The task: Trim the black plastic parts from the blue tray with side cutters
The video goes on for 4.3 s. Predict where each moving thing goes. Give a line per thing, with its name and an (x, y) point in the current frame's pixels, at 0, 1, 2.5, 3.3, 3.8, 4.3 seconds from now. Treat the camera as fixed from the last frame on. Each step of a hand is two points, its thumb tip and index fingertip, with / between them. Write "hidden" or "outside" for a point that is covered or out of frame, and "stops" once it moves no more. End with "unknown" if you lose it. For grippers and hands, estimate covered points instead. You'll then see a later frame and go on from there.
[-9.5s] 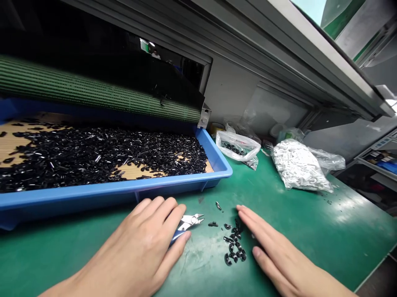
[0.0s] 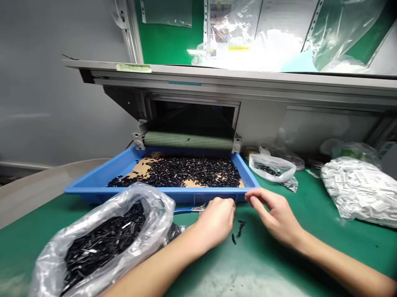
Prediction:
large clear bag of black parts: (109, 243) (109, 243) (109, 243) (109, 243) (109, 243) (121, 236)
left hand: (239, 213)/(233, 212) (223, 230)/(226, 227) (167, 170)/(167, 167) (158, 158)/(155, 158) (84, 150)/(78, 148) (137, 257)/(161, 236)
right hand: (248, 197)/(243, 199) (240, 244)/(239, 243) (187, 157)/(191, 156) (157, 152)/(160, 152) (174, 178)/(176, 173) (180, 174)/(184, 170)

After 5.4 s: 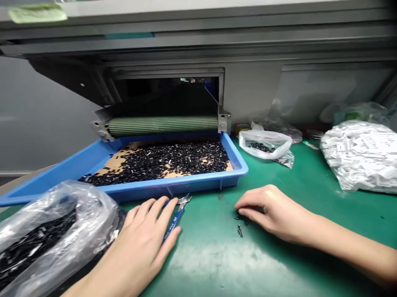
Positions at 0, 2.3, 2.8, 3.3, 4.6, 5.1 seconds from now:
blue-handled side cutters: (176, 214) (229, 241) (229, 242) (229, 243) (220, 245) (239, 243)
left hand: (179, 232)/(178, 203) (225, 250)/(223, 233) unknown
right hand: (241, 211)/(235, 219) (259, 239)/(256, 250) unknown

